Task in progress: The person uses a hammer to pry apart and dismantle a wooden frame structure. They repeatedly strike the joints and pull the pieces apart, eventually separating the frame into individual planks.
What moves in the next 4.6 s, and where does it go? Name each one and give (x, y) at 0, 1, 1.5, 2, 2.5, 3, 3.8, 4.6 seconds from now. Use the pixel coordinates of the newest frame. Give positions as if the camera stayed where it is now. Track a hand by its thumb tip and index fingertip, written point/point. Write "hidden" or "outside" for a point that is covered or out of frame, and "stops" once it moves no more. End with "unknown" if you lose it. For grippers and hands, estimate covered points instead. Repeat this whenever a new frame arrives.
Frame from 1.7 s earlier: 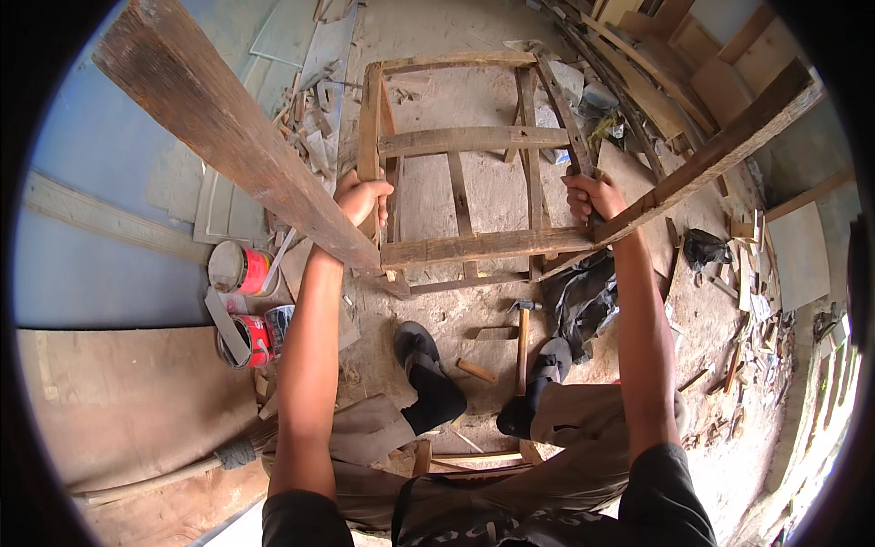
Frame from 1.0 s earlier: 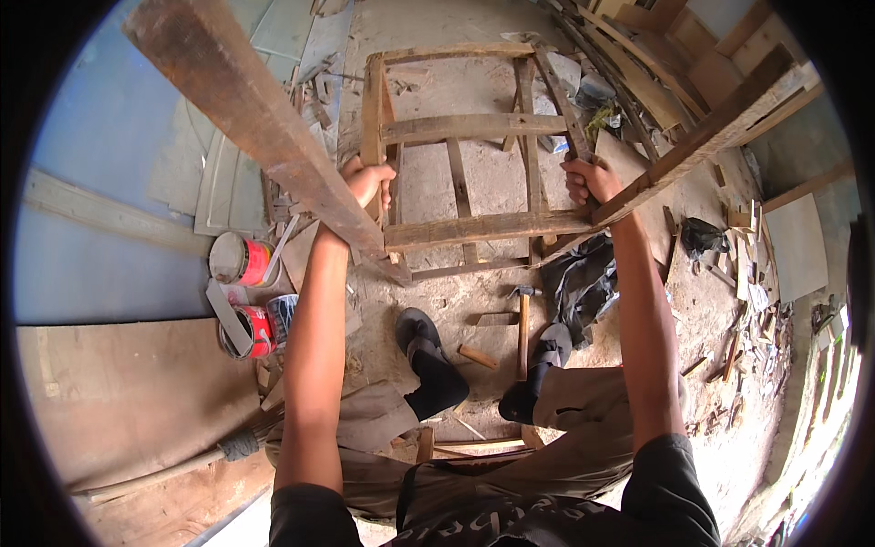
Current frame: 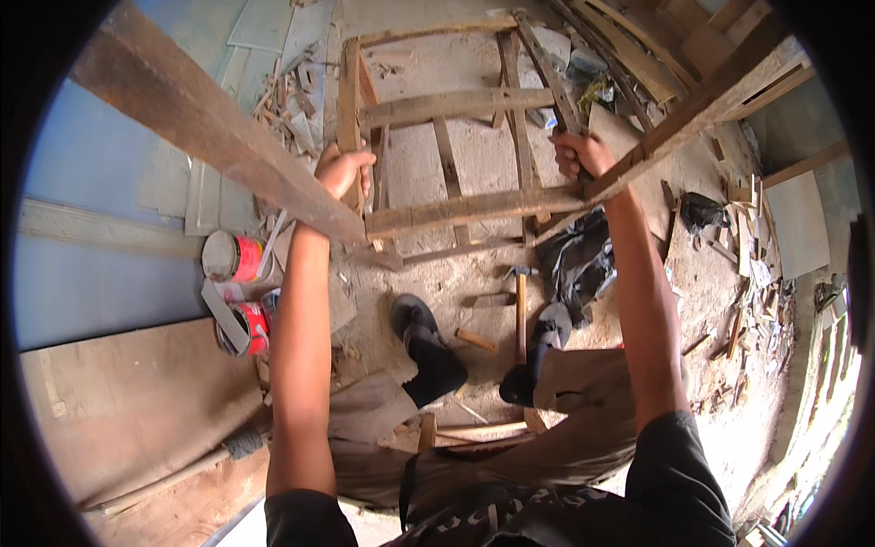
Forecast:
left hand: (372, 156)/(366, 149) (370, 131)/(338, 86) (364, 137)/(336, 90) (366, 134)/(337, 87) (365, 132)/(337, 85) (336, 188)/(330, 178) (429, 324)/(421, 310) (390, 243)/(360, 237)
right hand: (552, 138)/(566, 146) (538, 78)/(552, 99) (546, 78)/(551, 101) (546, 76)/(552, 98) (545, 74)/(550, 98) (572, 96)/(558, 103) (574, 290)/(583, 288) (567, 288)/(569, 282)

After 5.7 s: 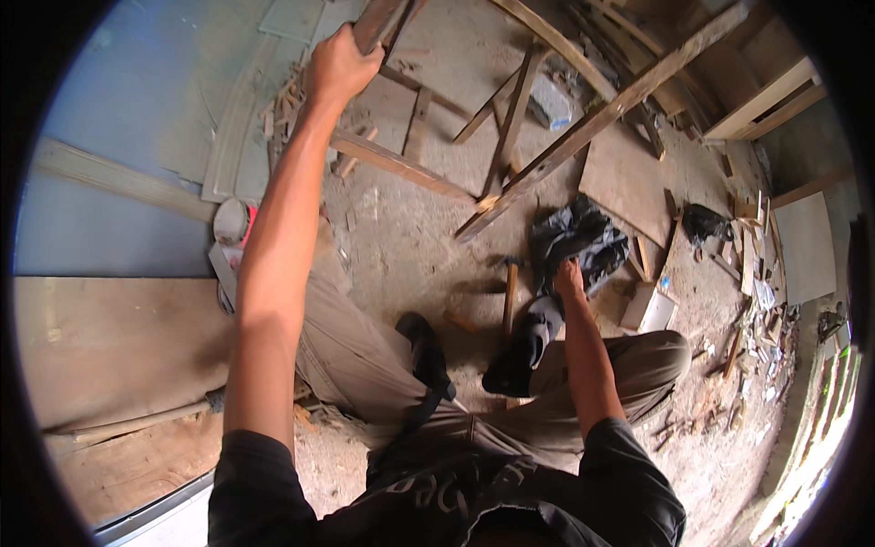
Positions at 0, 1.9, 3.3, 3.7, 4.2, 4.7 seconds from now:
wooden chair frame: (479, 96) (434, 167) (452, 154) stops
wooden-handled claw hammer: (510, 291) (510, 291) (529, 242) (546, 231) (540, 229) (568, 246)
left hand: (375, 45)/(357, 37) (464, 320)/(467, 308) (406, 183)/(401, 172) (404, 184)/(399, 172) (406, 181)/(402, 174) (398, 176)/(391, 167)
right hand: (554, 273)/(558, 264) (470, 318)/(475, 313) (543, 292)/(556, 261) (556, 282)/(573, 249) (556, 277)/(567, 248) (568, 289)/(580, 273)

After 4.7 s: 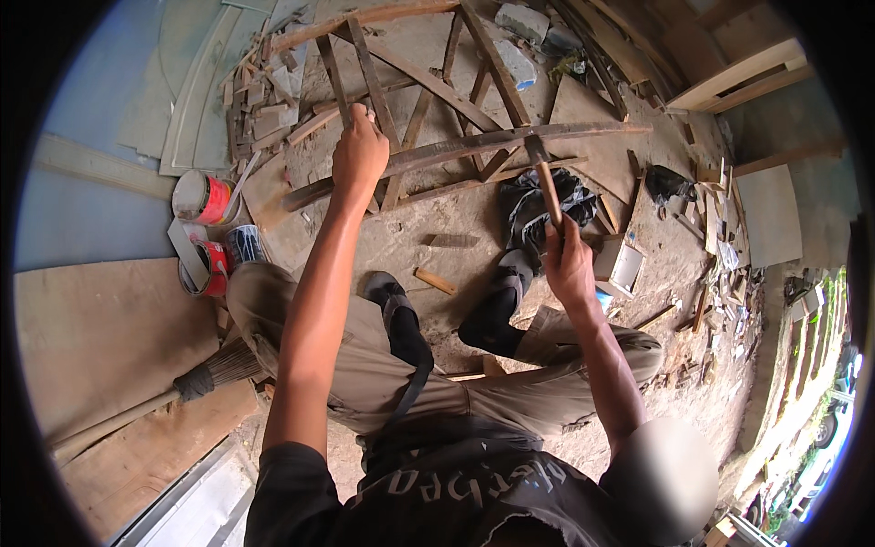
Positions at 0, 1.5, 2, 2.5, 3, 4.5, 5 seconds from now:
wooden chair frame: (421, 103) (440, 103) (439, 104) (441, 106) (436, 104) (436, 101) (429, 95)
wooden-handled claw hammer: (548, 189) (558, 151) (554, 153) (557, 160) (566, 135) (570, 145) (570, 138)
left hand: (373, 123)/(365, 116) (454, 128)/(455, 131) (452, 125)/(450, 125) (456, 128)/(457, 131) (450, 131)/(449, 138) (453, 132)/(451, 135) (446, 132)/(442, 135)
right hand: (551, 231)/(561, 216) (565, 196)/(578, 188) (568, 194)/(579, 191) (568, 196)/(576, 199) (569, 182)/(581, 183) (567, 190)/(578, 200) (566, 179)/(579, 187)

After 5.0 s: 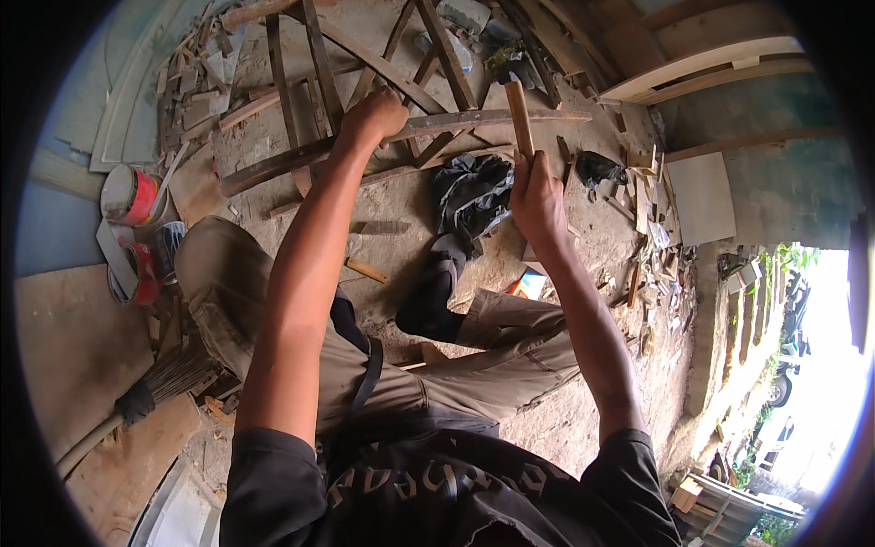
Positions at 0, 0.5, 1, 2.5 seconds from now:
wooden chair frame: (376, 79) (386, 84) (386, 80) (397, 83)
wooden-handled claw hammer: (521, 123) (537, 124) (534, 159) (494, 239)
left hand: (392, 116)/(387, 120) (397, 109)/(394, 119) (400, 103)/(391, 95) (471, 65)/(462, 63)
right hand: (514, 163)/(526, 171) (531, 161)/(540, 174) (528, 186)/(524, 202) (440, 189)/(426, 208)

